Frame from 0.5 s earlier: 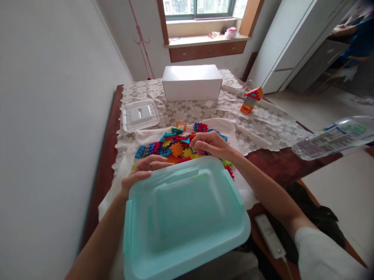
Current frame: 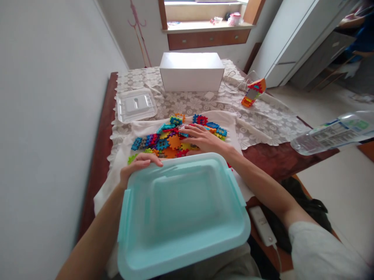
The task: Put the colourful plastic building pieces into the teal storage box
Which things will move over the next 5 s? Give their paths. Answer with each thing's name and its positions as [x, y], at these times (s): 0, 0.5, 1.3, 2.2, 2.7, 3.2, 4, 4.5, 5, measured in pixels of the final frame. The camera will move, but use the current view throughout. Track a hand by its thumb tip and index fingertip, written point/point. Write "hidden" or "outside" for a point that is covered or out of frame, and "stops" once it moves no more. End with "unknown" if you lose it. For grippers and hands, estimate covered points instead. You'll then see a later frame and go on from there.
teal storage box: [182, 212] [192, 195] [198, 188] [196, 189] [196, 189] [196, 189] [197, 194] stops
red square window piece: hidden hidden [205, 108] [176, 201] [175, 201] [173, 201] [170, 201] stops
light blue triangle piece: hidden hidden [203, 113] [201, 173] [200, 173] [199, 174] [190, 177] stops
red triangle piece: hidden hidden hidden hidden [202, 128] [200, 110] [186, 199] stops
grey window piece: hidden hidden hidden hidden [199, 135] [215, 119] [202, 174] stops
grey window piece: hidden hidden hidden hidden hidden hidden hidden [194, 128] [193, 144]
left hand: [151, 162]/[158, 164] [154, 170]/[168, 154] [156, 168]/[171, 150] [156, 165]/[170, 150] [155, 165]/[172, 147] [155, 164]/[170, 150] [155, 165]/[169, 154] unknown
right hand: [187, 153]/[180, 143] [191, 135]/[186, 131] [209, 114]/[203, 112] [196, 133]/[194, 128] [197, 131]/[195, 129] [212, 116]/[208, 115] [192, 136]/[191, 125] [196, 131]/[193, 128] [196, 130]/[194, 124]

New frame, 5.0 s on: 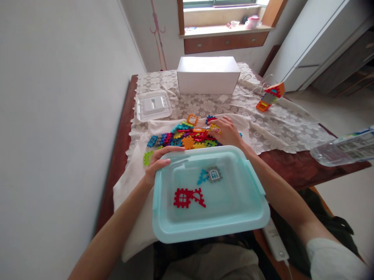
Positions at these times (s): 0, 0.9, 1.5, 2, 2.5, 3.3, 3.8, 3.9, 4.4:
red triangle piece: [198, 197] [191, 193] [191, 193] [191, 193] [191, 193] hidden hidden hidden hidden
grey window piece: [205, 145] [200, 196] [201, 196] [201, 196] [200, 196] [198, 192] stops
yellow window piece: [213, 128] [218, 187] [219, 187] [219, 187] [219, 187] [223, 184] stops
orange window piece: hidden hidden hidden hidden [211, 133] [200, 201] stops
right hand: [209, 131]/[207, 125] [209, 135]/[206, 129] [219, 120]/[215, 114] [208, 135]/[204, 131] [207, 136]/[206, 134] [216, 125]/[208, 129] [206, 139]/[203, 134] [205, 139]/[204, 135] [209, 129]/[208, 130]

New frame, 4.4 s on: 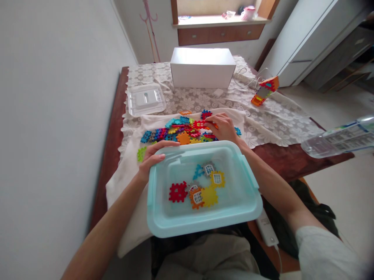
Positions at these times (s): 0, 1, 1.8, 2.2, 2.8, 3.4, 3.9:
red and orange pieces: [206, 124] [207, 126] [220, 130] [216, 173] stops
right hand: [204, 124]/[203, 125] [206, 122]/[208, 119] [219, 130]/[217, 124] [213, 134]/[205, 138] [199, 138]/[199, 133] [200, 133]/[198, 133] [201, 139]/[198, 134]

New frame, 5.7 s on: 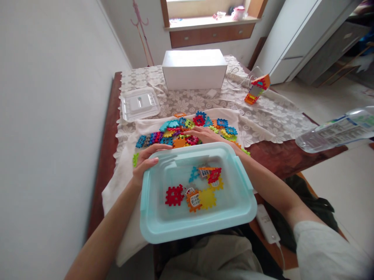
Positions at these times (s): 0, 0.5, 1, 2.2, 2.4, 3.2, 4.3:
orange window piece: [194, 201] [193, 199] [193, 201] [199, 199] stops
bunch of red square pieces: hidden [194, 133] [195, 121] [183, 183] stops
lime green window piece: hidden hidden hidden [193, 131] [194, 131] [202, 119] [217, 195]
right hand: [192, 147]/[184, 135] [193, 135]/[190, 132] [201, 119]/[203, 115] [190, 140]/[189, 125] [195, 136]/[190, 126] [198, 126]/[196, 113] [190, 142]/[186, 127]

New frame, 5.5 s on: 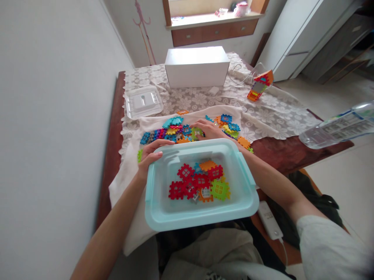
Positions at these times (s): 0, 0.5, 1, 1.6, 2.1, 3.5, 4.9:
lime green square piece: [198, 134] [199, 128] [204, 120] [212, 118] [178, 175] stops
lime green window piece: hidden hidden hidden [213, 133] [210, 163] [214, 162] [213, 163]
right hand: [196, 136]/[188, 128] [201, 131]/[193, 124] [205, 121]/[201, 118] [214, 122]/[208, 112] [201, 133]/[199, 123] [204, 118]/[197, 115] [197, 135]/[189, 127]

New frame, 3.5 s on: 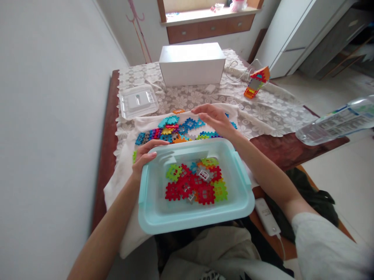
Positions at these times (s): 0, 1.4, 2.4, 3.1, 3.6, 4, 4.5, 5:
bunch of blue pieces: [191, 124] [191, 124] [197, 130] [202, 120] [196, 171] [195, 170] [194, 171] [191, 173]
blue window piece and orange piece: hidden [219, 117] [219, 117] hidden hidden [209, 124] [203, 124] [201, 122]
right hand: [199, 117]/[193, 114] [194, 134]/[186, 127] [195, 132]/[192, 126] [199, 124]/[198, 118] [198, 122]/[196, 116] [204, 131]/[202, 124] [204, 130]/[201, 123] [207, 128]/[199, 126]

